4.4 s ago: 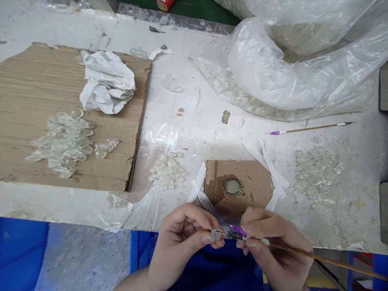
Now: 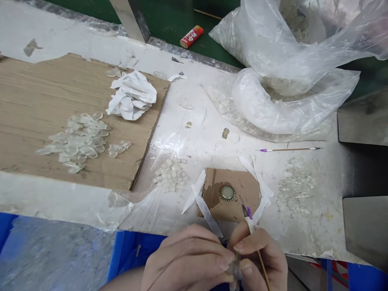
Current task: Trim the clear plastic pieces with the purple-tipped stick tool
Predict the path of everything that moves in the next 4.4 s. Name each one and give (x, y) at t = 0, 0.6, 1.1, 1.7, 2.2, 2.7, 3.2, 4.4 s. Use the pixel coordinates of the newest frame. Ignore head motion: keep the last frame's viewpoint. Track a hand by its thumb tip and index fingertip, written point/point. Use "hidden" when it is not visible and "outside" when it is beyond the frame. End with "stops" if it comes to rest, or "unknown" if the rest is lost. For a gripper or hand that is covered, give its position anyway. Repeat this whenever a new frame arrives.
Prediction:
purple-tipped wooden stick tool: (262, 263) (261, 250) (268, 222) (269, 234) (278, 237) (274, 252) (271, 249) hidden
small clear plastic piece: (235, 269) (226, 251) hidden hidden hidden hidden hidden hidden
small clear plastic piece: hidden hidden hidden (160, 193) (208, 228) (215, 231) (213, 229) (210, 225)
left hand: (230, 269)/(246, 269) (217, 251)/(221, 245) (126, 163)/(130, 160) (155, 196)/(157, 194) (215, 229)/(217, 226) (213, 231)/(219, 225) (216, 227)/(211, 226) (209, 220)/(209, 223)
right hand: (239, 267)/(229, 256) (248, 260)/(234, 245) (250, 202)/(250, 195) (243, 204)/(235, 203) (246, 213)/(243, 211) (244, 244)/(234, 237) (240, 241)/(229, 231) unknown

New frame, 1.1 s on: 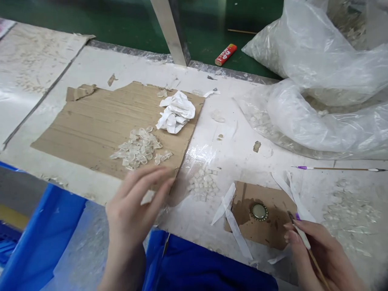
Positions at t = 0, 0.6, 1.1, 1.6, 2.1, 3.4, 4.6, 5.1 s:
purple-tipped wooden stick tool: (315, 264) (318, 281) (334, 290) outside outside hidden outside (312, 278)
small clear plastic piece: hidden (194, 205) (242, 254) (251, 260) (252, 259) (245, 251) (247, 255) (244, 247)
left hand: (169, 174)/(173, 172) (188, 207)/(192, 206) (248, 256)/(255, 256) (247, 257)/(258, 256) (255, 258)/(249, 255) (244, 246)/(244, 248) (246, 247)/(247, 251) (243, 238)/(245, 243)
right hand: (287, 232)/(287, 223) (278, 231)/(271, 230) (284, 244)/(282, 242) (289, 287)/(277, 276) (283, 281)/(272, 267) unknown

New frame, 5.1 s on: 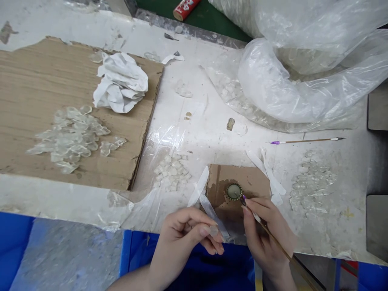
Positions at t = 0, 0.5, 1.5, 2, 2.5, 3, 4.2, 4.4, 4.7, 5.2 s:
purple-tipped wooden stick tool: (280, 245) (287, 273) (294, 258) (296, 265) (290, 268) (290, 249) (292, 271) (291, 270) (290, 273) (281, 239)
small clear plastic piece: (213, 231) (215, 233) (215, 232) (216, 234) (218, 237) (216, 234) (223, 240) (222, 240) (222, 239) (219, 238)
left hand: (211, 221)/(215, 226) (214, 224)/(217, 228) (210, 227)/(214, 229) (217, 231)/(214, 232) (216, 233)/(215, 231) (226, 237)/(218, 227) (234, 244)/(233, 243) (233, 243)/(230, 243) (231, 237)/(227, 240) (230, 236)/(224, 243)
right hand: (248, 209)/(241, 208) (247, 248)/(235, 249) (249, 226)/(248, 225) (256, 248)/(247, 245) (243, 244)/(237, 247) (250, 216)/(250, 214) (249, 245)/(244, 250) (252, 248)/(241, 252) (255, 251)/(242, 254) (248, 203)/(241, 204)

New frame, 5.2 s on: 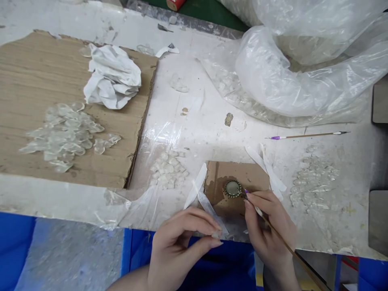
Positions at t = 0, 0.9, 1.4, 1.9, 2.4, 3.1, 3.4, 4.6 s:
purple-tipped wooden stick tool: (281, 236) (291, 270) (288, 242) (304, 273) (298, 270) (301, 267) (283, 237) (292, 262)
small clear plastic piece: (216, 235) (218, 238) (215, 241) (218, 246) (220, 244) (220, 243) (213, 231) (218, 240)
left hand: (229, 234)/(222, 241) (227, 236)/(221, 245) (221, 241)/(221, 237) (219, 240)/(220, 252) (222, 239)/(225, 244) (220, 240)/(221, 247) (217, 225)/(217, 233) (221, 240)/(214, 245)
right hand: (247, 200)/(239, 201) (242, 247)/(237, 255) (248, 207)/(244, 203) (264, 261)/(247, 261) (253, 255)/(240, 256) (258, 248)/(248, 247) (245, 199)/(239, 201) (241, 239)/(238, 253)

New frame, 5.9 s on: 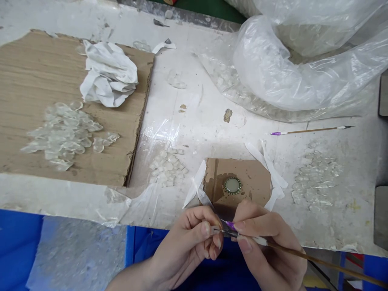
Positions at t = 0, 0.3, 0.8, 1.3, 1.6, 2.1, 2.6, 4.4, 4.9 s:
purple-tipped wooden stick tool: (288, 251) (291, 249) (289, 231) (288, 244) (285, 243) (288, 241) (292, 240) hidden hidden
small clear plastic piece: (215, 230) (214, 231) (209, 223) (210, 223) (209, 223) (210, 223) (212, 224) (223, 251) (229, 268)
left hand: (213, 222)/(215, 234) (213, 221)/(212, 237) (217, 214)/(209, 230) (213, 215)/(210, 229) (212, 212)/(210, 226) (216, 215)/(211, 228) (219, 217)/(214, 229) (226, 251)/(220, 249) (238, 287)/(234, 271)
right hand: (233, 231)/(232, 240) (234, 229)/(232, 239) (244, 202)/(240, 202) (232, 229)/(228, 227) (229, 229)/(226, 226) (233, 228)/(229, 224) (237, 230)/(235, 226) unknown

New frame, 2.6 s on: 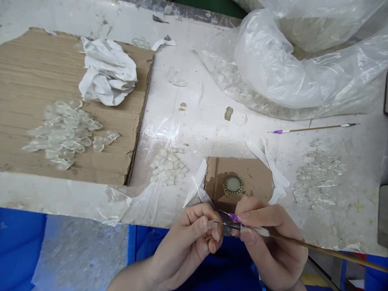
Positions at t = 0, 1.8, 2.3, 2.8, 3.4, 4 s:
purple-tipped wooden stick tool: (295, 241) hidden hidden outside outside (256, 287)
small clear plastic piece: (212, 224) (224, 252) (230, 270) (230, 283) outside outside
oblong clear plastic piece: hidden hidden hidden (231, 265) outside (224, 277)
left hand: (220, 216)/(214, 228) (227, 252)/(221, 249) (239, 289)/(235, 272) unknown

